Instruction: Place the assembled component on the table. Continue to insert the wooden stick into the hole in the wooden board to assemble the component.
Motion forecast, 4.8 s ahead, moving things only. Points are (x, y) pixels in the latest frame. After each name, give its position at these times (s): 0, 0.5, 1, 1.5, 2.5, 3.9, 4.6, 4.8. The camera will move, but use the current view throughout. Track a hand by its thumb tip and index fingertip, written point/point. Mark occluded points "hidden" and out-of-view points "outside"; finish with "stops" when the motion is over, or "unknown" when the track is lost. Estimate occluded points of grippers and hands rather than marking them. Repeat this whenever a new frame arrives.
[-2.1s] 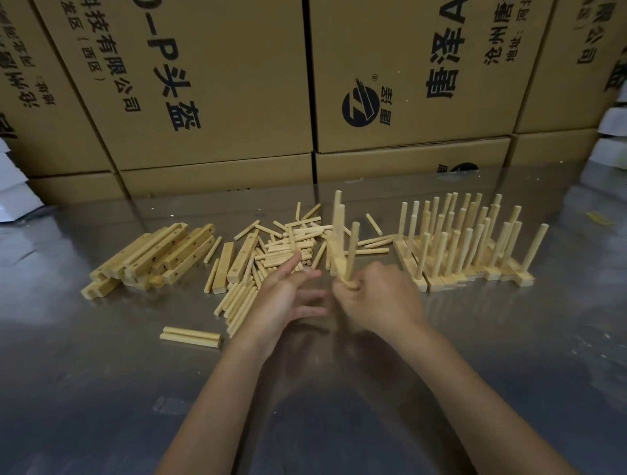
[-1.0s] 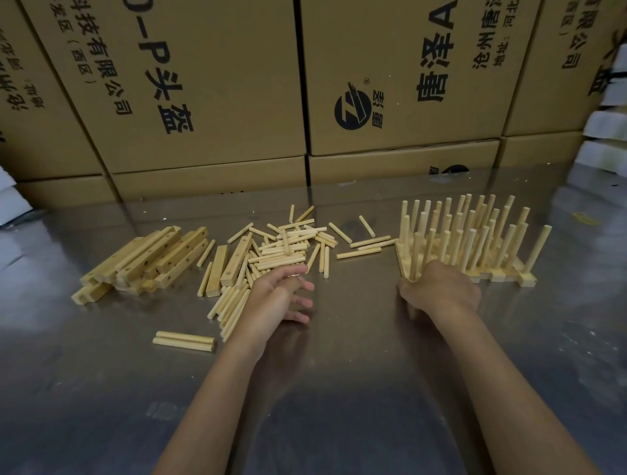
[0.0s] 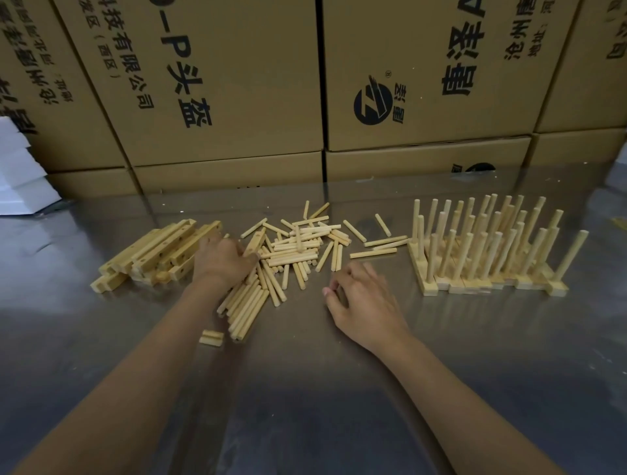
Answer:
wooden board with three holes: (273, 257) (327, 247) (282, 271) (191, 258) (284, 299) (286, 305) (227, 285) (239, 287)
thin wooden stick: (204, 341) (204, 341) (204, 341) (246, 316) (329, 268) (341, 276) (257, 234) (274, 237)
thin wooden stick: hidden hidden hidden hidden hidden hidden (281, 316) (299, 324)
left hand: (256, 251)/(242, 260) (328, 260)/(319, 261) (276, 238)/(306, 255) (179, 226)/(206, 234) (295, 260)/(315, 266) (307, 265)/(317, 292) (223, 248)/(245, 258) (237, 249)/(260, 262)
right hand: (325, 286)/(330, 286) (333, 251)/(319, 266) (299, 276)/(287, 304) (198, 327)/(202, 325) (339, 275)/(324, 269) (344, 276)/(335, 277) (276, 328)/(283, 334) (296, 320)/(301, 320)

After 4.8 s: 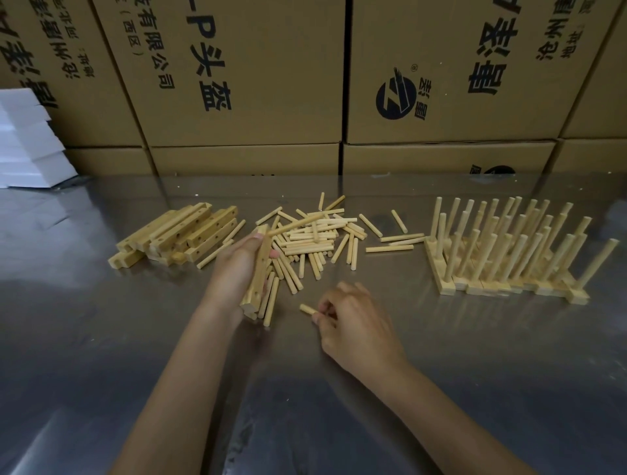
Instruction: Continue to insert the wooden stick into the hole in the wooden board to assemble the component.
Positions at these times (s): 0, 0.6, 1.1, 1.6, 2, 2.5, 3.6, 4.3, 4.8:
wooden board with three holes: (258, 272) (299, 282) (303, 284) (310, 284) (275, 268) (227, 262) (279, 264) (286, 271) (294, 269)
thin wooden stick: (296, 224) (351, 244) (356, 250) (363, 254) (314, 228) (250, 212) (321, 219) (326, 225) (312, 214)
thin wooden stick: (315, 313) (328, 279) (336, 282) (341, 286) (308, 256) (257, 235) (320, 253) (326, 258) (319, 242)
thin wooden stick: (235, 303) (235, 303) (235, 303) (235, 303) (235, 303) hidden (307, 297) (320, 304) (330, 283)
left hand: (257, 234)/(278, 249) (309, 242)/(319, 239) (314, 243)/(326, 236) (323, 243)/(343, 264) (274, 233)/(291, 238) (216, 227)/(234, 237) (276, 227)/(286, 230) (281, 234)/(292, 234) (278, 238)/(293, 237)
right hand: (313, 309)/(317, 309) (329, 282)/(319, 266) (338, 285)/(323, 276) (336, 288)/(323, 282) (334, 269)/(333, 244) (229, 309)/(236, 294) (306, 300)/(296, 292) (304, 305)/(297, 304) (283, 307)/(299, 331)

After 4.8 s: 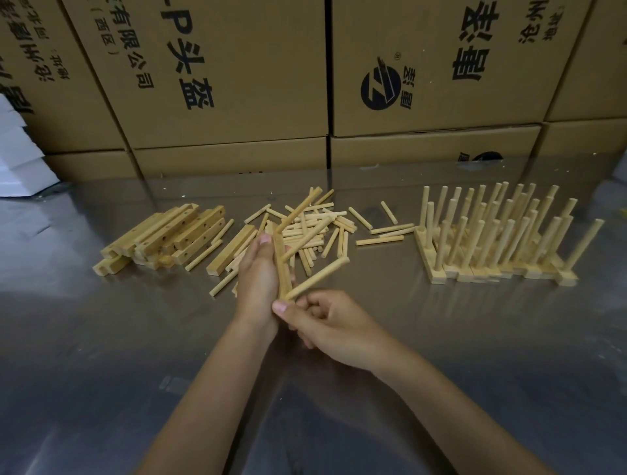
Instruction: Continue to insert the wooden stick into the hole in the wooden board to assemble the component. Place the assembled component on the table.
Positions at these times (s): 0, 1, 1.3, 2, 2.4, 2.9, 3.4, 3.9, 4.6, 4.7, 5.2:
wooden board with three holes: (281, 266) (418, 259) stops
wooden board with three holes: (231, 249) (231, 249) (231, 249) (233, 245) (312, 217) (310, 274) (278, 274) (299, 290) (303, 298) (306, 297) (299, 293)
thin wooden stick: (299, 210) (419, 212) stops
thin wooden stick: (307, 238) (424, 229) stops
thin wooden stick: (316, 278) (432, 253) stops
thin wooden stick: hidden (345, 247) (345, 247) (345, 247) (345, 247) (345, 247) (343, 246) (383, 253) (362, 260) (365, 260) (351, 253)
left hand: (265, 236)/(281, 234) (316, 261)/(323, 251) (280, 252)/(297, 243) (210, 267)/(216, 250) (303, 256)/(304, 233) (310, 239)/(317, 236) (281, 238)/(297, 247) (315, 255)/(331, 262) (322, 260)/(338, 262) (324, 259)/(337, 257) (312, 251)/(325, 254)
right hand: (272, 305)/(289, 329) (416, 271)/(432, 278) (395, 283)/(414, 298) (354, 284)/(371, 307) (339, 250)/(340, 270) (312, 282)/(320, 286) (334, 257)/(349, 263) (355, 256)/(358, 257) (337, 265)/(341, 267) (338, 261)/(342, 264) (339, 254)/(349, 239)

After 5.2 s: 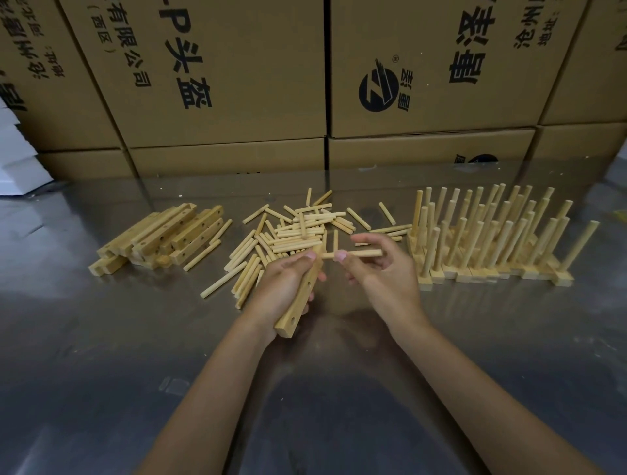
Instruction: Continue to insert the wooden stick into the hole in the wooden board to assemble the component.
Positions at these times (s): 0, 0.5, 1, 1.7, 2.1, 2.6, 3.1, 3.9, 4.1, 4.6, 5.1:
wooden board with three holes: (300, 293) (290, 289) (275, 281) (277, 281) (286, 282) (285, 284) (284, 278) (290, 279) (290, 280) (300, 286) (251, 271)
thin wooden stick: (352, 254) (341, 253) (307, 235) (312, 234) (326, 239) (328, 242) (322, 233) (330, 232) (334, 235) (350, 248) (280, 221)
thin wooden stick: (335, 243) (335, 243) (332, 242) (322, 270) (322, 268) (324, 272) (323, 267) (324, 259) (326, 276) (335, 279) (282, 243)
left hand: (312, 251)/(325, 254) (301, 246)/(312, 245) (277, 250)/(290, 252) (281, 247)/(295, 250) (288, 243)/(300, 242) (289, 245)/(301, 244) (287, 242)/(299, 246) (291, 240)/(306, 242) (294, 239)/(311, 243) (308, 240)/(324, 241) (250, 235)/(262, 237)
right hand: (339, 254)/(350, 239) (343, 254)/(345, 247) (330, 248)/(335, 256) (331, 271)/(323, 272) (334, 268)/(321, 264) (333, 267)/(325, 275) (323, 268)/(319, 266) (319, 268)/(327, 281) (316, 278)/(321, 278) (320, 276)/(320, 287) (312, 280)/(316, 257)

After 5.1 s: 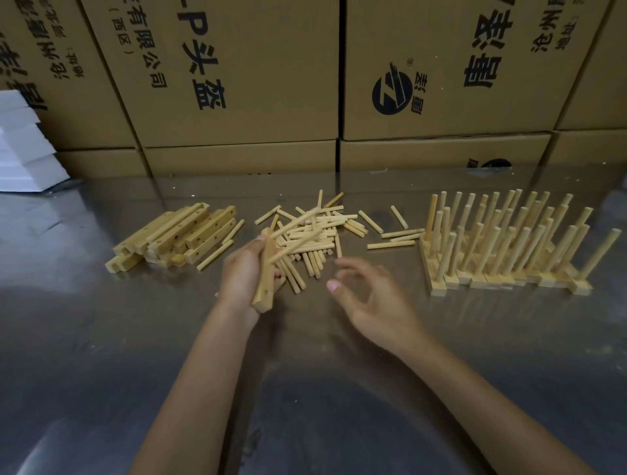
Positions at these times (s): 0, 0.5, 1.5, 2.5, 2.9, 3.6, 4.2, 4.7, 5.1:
wooden board with three holes: (265, 271) (256, 268) (283, 274) (281, 273) (285, 275) (288, 274) (294, 272) (305, 270) (405, 268)
thin wooden stick: (295, 222) (284, 218) (316, 226) (318, 226) (320, 229) (320, 224) (319, 216) (315, 215) (412, 225)
thin wooden stick: (296, 245) (284, 239) (317, 253) (316, 255) (319, 257) (320, 252) (323, 244) (322, 244) (409, 243)
thin wooden stick: hidden (317, 284) (316, 292) (313, 295) (319, 297) (325, 290) (331, 282) (334, 279) (405, 262)
left hand: (264, 236)/(276, 238) (253, 236)/(267, 239) (276, 235)/(286, 231) (279, 238)/(293, 237) (281, 239)/(296, 238) (283, 238)/(297, 239) (285, 237)/(298, 235) (294, 242)/(309, 238) (326, 254)/(329, 246)
right hand: (326, 282)/(330, 259) (315, 294)/(321, 281) (311, 293)/(304, 294) (314, 293)/(314, 294) (317, 296)/(317, 300) (313, 284)/(324, 300) (305, 278)/(318, 306) (303, 309)/(324, 331) (388, 280)/(413, 294)

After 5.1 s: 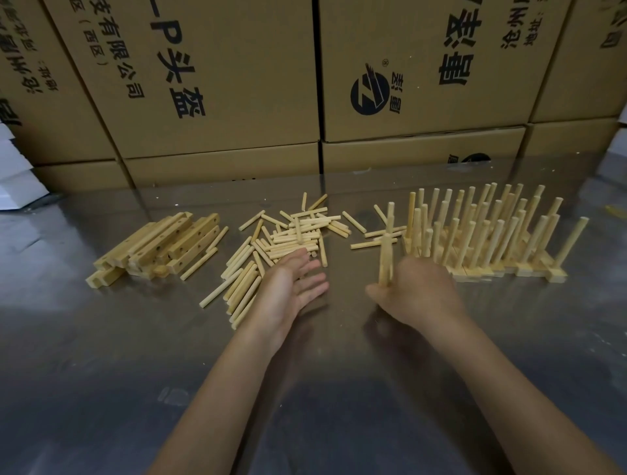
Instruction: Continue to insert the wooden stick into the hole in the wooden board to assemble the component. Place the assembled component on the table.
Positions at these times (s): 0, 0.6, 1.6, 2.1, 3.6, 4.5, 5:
wooden board with three holes: (386, 266) (401, 262) stops
wooden board with three holes: (194, 250) (194, 250) (199, 246) (199, 220) (279, 278) (284, 288) (279, 287)
thin wooden stick: (390, 223) (402, 220) stops
thin wooden stick: (388, 242) (406, 237) stops
thin wooden stick: (384, 261) (411, 259) stops
thin wooden stick: (322, 252) (322, 252) (322, 252) (322, 252) (332, 261) (334, 265) (335, 266)
left hand: (307, 257)/(311, 248) (261, 255)/(278, 243) (195, 246)/(183, 226) (210, 240)/(198, 234) (288, 254)/(300, 238) (307, 256)/(316, 244) (299, 253)/(310, 243)
right hand: (370, 279)/(394, 291) (390, 288)/(416, 312) (326, 290)/(356, 314) (327, 289)/(355, 312) (323, 256)/(326, 257) (333, 266)/(329, 270) (322, 262)/(322, 256)

